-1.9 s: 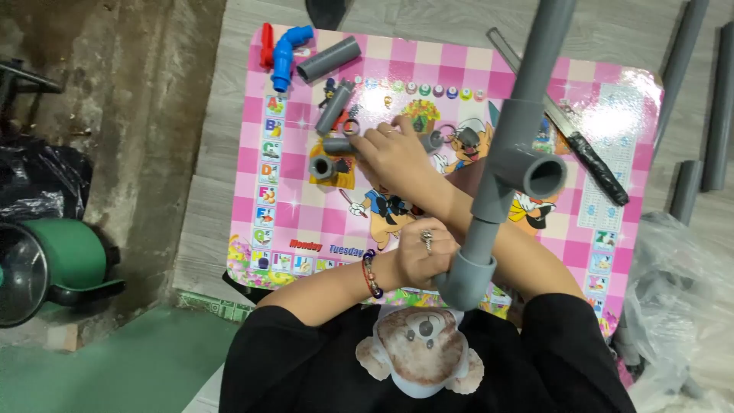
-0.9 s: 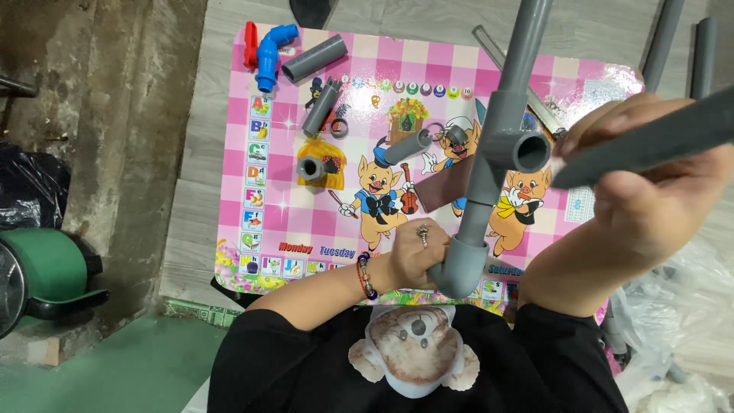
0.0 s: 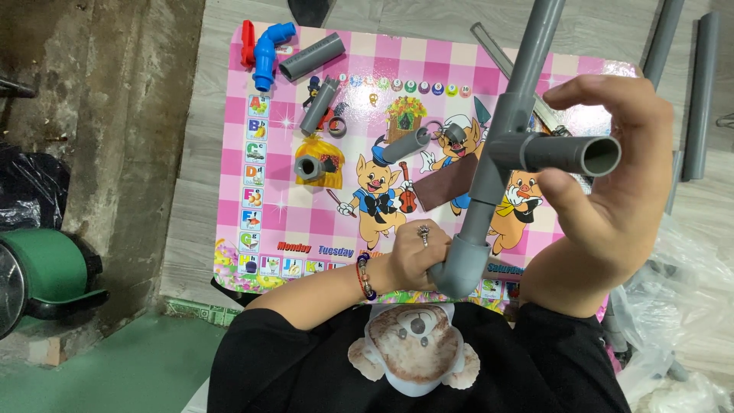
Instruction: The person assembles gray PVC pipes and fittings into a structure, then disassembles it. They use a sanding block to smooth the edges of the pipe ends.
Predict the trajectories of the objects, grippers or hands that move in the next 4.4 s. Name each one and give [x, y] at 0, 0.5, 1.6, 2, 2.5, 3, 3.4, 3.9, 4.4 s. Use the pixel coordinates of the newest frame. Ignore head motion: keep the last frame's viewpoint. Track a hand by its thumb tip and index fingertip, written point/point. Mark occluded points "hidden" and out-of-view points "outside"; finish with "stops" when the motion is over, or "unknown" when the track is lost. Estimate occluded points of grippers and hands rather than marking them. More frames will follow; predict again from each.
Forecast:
gray PVC tee fitting: [501, 147] [506, 155] [532, 184] [532, 180] [519, 171] [527, 171] [529, 175] [541, 219] [546, 242]
gray PVC elbow fitting: [460, 270] [452, 278] [464, 291] [464, 286] [457, 276] [463, 278] [462, 283] [467, 313] [467, 326]
long gray PVC pipe with angled end: [534, 44] [542, 48] [594, 75] [593, 77] [584, 65] [592, 61] [598, 67] [641, 82] [663, 100]
short gray PVC connector pipe: [477, 221] [473, 226] [492, 247] [493, 242] [487, 232] [491, 233] [490, 239] [494, 279] [493, 298]
short gray PVC pipe with angled end: [573, 155] [564, 169] [592, 199] [590, 189] [573, 170] [585, 175] [585, 186] [611, 274] [612, 324]
left hand: [461, 260]/[455, 255] [457, 262]/[449, 264] [463, 280]/[459, 276] [473, 289]/[466, 271] [479, 292]/[458, 260] [471, 278]/[470, 259] [469, 278]/[463, 268] [467, 291]/[465, 288] [468, 291]/[466, 292]
right hand: [534, 177]/[585, 85] [674, 92]/[676, 20] [655, 24]/[612, 24] [652, 25]/[607, 29] [638, 20]/[600, 49] [624, 20]/[601, 56] [617, 30]/[605, 62] [663, 60]/[645, 92] [696, 90]/[659, 122]

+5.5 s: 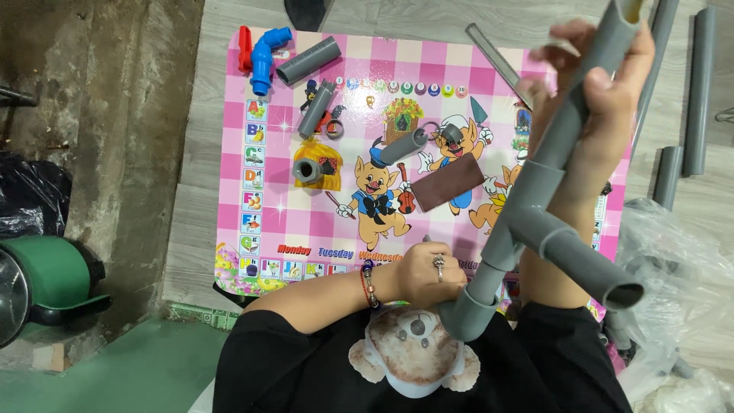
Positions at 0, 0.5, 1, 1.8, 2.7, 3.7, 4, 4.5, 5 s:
gray PVC tee fitting: [523, 218] [497, 197] [496, 192] [513, 197] [497, 186] [498, 186] [490, 178] [488, 175] [503, 204]
gray PVC elbow fitting: [467, 317] [461, 305] [459, 302] [465, 306] [456, 293] [456, 295] [454, 295] [454, 294] [454, 313]
long gray PVC pipe with angled end: [587, 80] [536, 57] [532, 60] [565, 70] [540, 59] [548, 61] [528, 57] [517, 56] [544, 72]
short gray PVC connector pipe: [486, 281] [472, 269] [470, 266] [481, 269] [471, 249] [473, 251] [465, 253] [466, 251] [472, 268]
short gray PVC pipe with angled end: [601, 275] [567, 245] [561, 240] [585, 253] [583, 213] [567, 209] [550, 204] [540, 200] [553, 261]
left hand: [466, 287]/[468, 289] [458, 272]/[463, 279] [457, 277]/[455, 276] [460, 275]/[464, 280] [459, 269]/[450, 270] [457, 271]/[450, 270] [453, 271]/[445, 275] [467, 280]/[454, 274] [458, 286]/[458, 287]
right hand: [592, 81]/[629, 7] [521, 129]/[495, 71] [554, 184]/[550, 156] [600, 322]/[610, 262] [544, 245]/[574, 178] [519, 262]/[588, 183] [493, 159]/[550, 115] [533, 92]/[490, 49] [559, 117]/[500, 132]

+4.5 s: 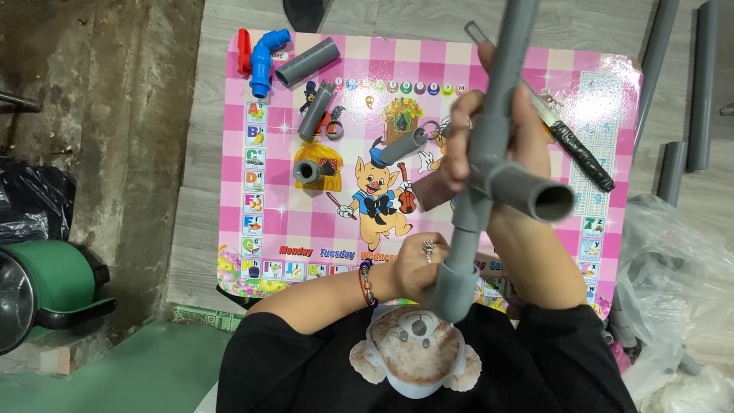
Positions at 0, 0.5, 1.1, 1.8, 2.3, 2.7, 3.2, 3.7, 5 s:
gray PVC tee fitting: [484, 172] [500, 201] [586, 130] [509, 164] [560, 161] [581, 160] [544, 144] [527, 106] [547, 100]
gray PVC elbow fitting: [453, 293] [454, 312] [454, 274] [454, 281] [479, 289] [521, 307] [523, 299] [516, 251] [511, 241]
long gray PVC pipe with angled end: [510, 52] [538, 67] [635, 35] [549, 51] [609, 47] [615, 37] [552, 35] [525, 25] [565, 20]
short gray PVC connector pipe: [463, 249] [470, 266] [516, 228] [472, 238] [506, 237] [541, 245] [529, 233] [520, 182] [525, 180]
short gray PVC pipe with angled end: [537, 196] [551, 258] [684, 133] [567, 193] [653, 198] [683, 177] [657, 149] [604, 76] [658, 95]
gray PVC pipe with angled end: hidden hidden hidden hidden [437, 224] [453, 246] [454, 247] hidden [435, 214]
left hand: [466, 278]/[453, 272] [457, 285]/[457, 286] [458, 267]/[445, 264] [477, 283]/[456, 260] [513, 295]/[517, 244] [548, 325]/[560, 273] [551, 304]/[549, 252] [543, 264]/[540, 210] [525, 250]/[541, 202]
right hand: [526, 88]/[483, 46] [552, 113]/[492, 129] [651, 63]/[606, 60] [559, 88]/[505, 100] [628, 85]/[566, 88] [636, 63]/[584, 70] [582, 81]/[516, 72] [559, 63]/[508, 64] [589, 61]/[538, 38]

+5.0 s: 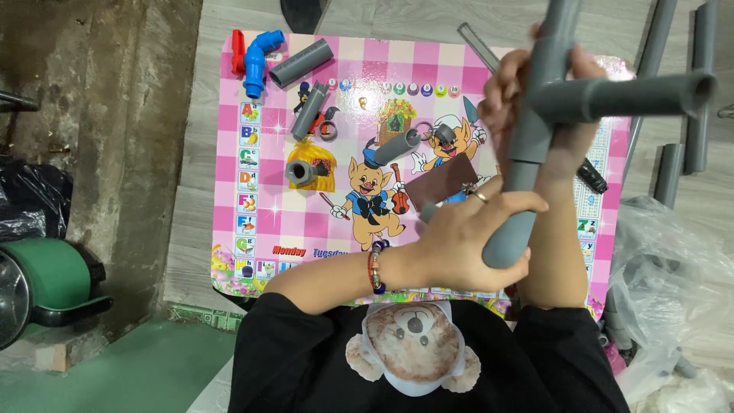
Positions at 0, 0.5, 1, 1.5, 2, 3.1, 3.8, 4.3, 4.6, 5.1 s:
gray PVC tee fitting: [544, 101] [520, 66] [459, 37] [418, 22] [380, 19] [416, 28] [573, 164] [602, 182] [611, 155] [654, 144]
gray PVC elbow fitting: [507, 241] [436, 181] [417, 183] [399, 170] [383, 159] [406, 175] [458, 254] [468, 262] [453, 207] [430, 167]
long gray PVC pipe with angled end: [561, 21] [560, 9] hidden hidden hidden hidden [674, 79] [703, 127] [710, 120] hidden
short gray PVC connector pipe: [521, 180] [471, 143] [434, 112] [406, 90] [380, 69] [410, 89] [503, 211] [530, 221] [529, 180] [538, 153]
short gray PVC pipe with angled end: [651, 95] [617, 100] [631, 89] [484, 105] [503, 61] hidden [384, 142] stops
gray PVC pipe with angled end: [431, 213] [333, 146] [308, 160] [298, 160] [293, 156] hidden [379, 170] [411, 215] [437, 251] [406, 245]
left hand: [521, 250]/[536, 202] [443, 169]/[479, 149] [420, 188]/[446, 135] [414, 173]/[424, 118] [407, 163]/[406, 100] [428, 179]/[434, 118] [451, 255]/[511, 237] [459, 290]/[518, 251] [459, 247]/[506, 164] [431, 191]/[463, 145]
right hand: [585, 62]/[534, 39] [635, 103]/[578, 33] [609, 97]/[657, 63] [489, 120]/[499, 94] [504, 79]/[521, 42] [405, 143]/[397, 109] [723, 45]/[698, 60] outside outside outside

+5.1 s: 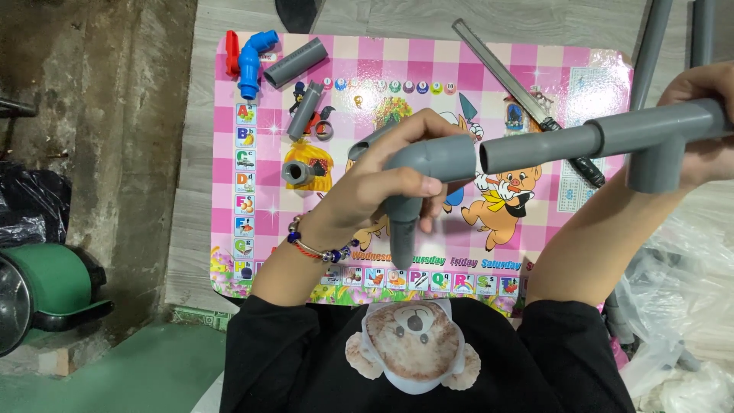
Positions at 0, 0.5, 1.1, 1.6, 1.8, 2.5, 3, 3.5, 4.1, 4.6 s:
gray PVC tee fitting: [654, 135] [644, 149] [606, 149] [608, 142] [613, 145] [572, 154] [547, 173] [551, 179] [649, 187] [624, 182]
gray PVC elbow fitting: [424, 164] [445, 143] [451, 163] [457, 185] stops
long gray PVC pipe with angled end: hidden hidden [713, 121] [705, 123] [701, 124] [690, 127] [679, 130] [683, 141] hidden hidden
short gray PVC connector pipe: [537, 148] [525, 167] [491, 172] [494, 160] [497, 164] [470, 178] [468, 190] [469, 198] [444, 142] hidden
gray PVC pipe with angled end: [403, 243] [407, 212] [402, 237] stops
left hand: [427, 188]/[458, 141] [458, 150]/[458, 134] [465, 186]/[485, 128] [446, 163]/[431, 60] [440, 158]/[441, 72] [485, 199]/[479, 143] [496, 202]/[479, 171] [497, 210]/[485, 186] [458, 155]/[432, 129] [352, 126]/[350, 117]
right hand: outside outside outside outside outside outside/[712, 133] outside/[698, 126] outside/[707, 148] outside [728, 164]/outside

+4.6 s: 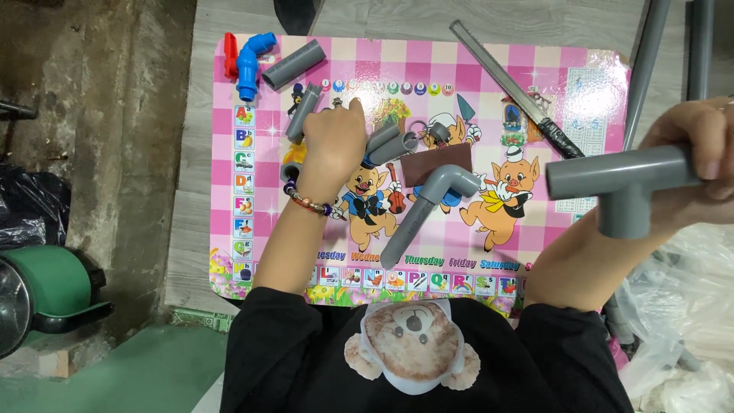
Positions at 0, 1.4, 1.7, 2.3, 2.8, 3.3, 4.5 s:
gray PVC tee fitting: [622, 180] [409, 211] [361, 124] [392, 148] [389, 153] [386, 160] [386, 160]
gray PVC elbow fitting: [448, 180] [448, 180] [448, 180] [448, 180] [448, 180] [459, 206] hidden
long gray PVC pipe with angled end: hidden [624, 118] [575, 60] [461, 127] [462, 128] [460, 128] [443, 109]
gray PVC pipe with angled end: [405, 233] [405, 233] [405, 233] [405, 233] [405, 233] [394, 239] [437, 127]
left hand: [350, 126]/[347, 117] [383, 249]/[433, 192] [359, 150]/[350, 99] [360, 156]/[377, 136] [424, 189]/[432, 154] [433, 215]/[459, 168] [382, 118]/[358, 123]
right hand: [726, 161]/outside [733, 66]/[685, 106] [559, 44]/[577, 24] [465, 135]/[474, 116] [467, 134]/[472, 113] [462, 128]/[471, 110] [440, 96]/[462, 111]

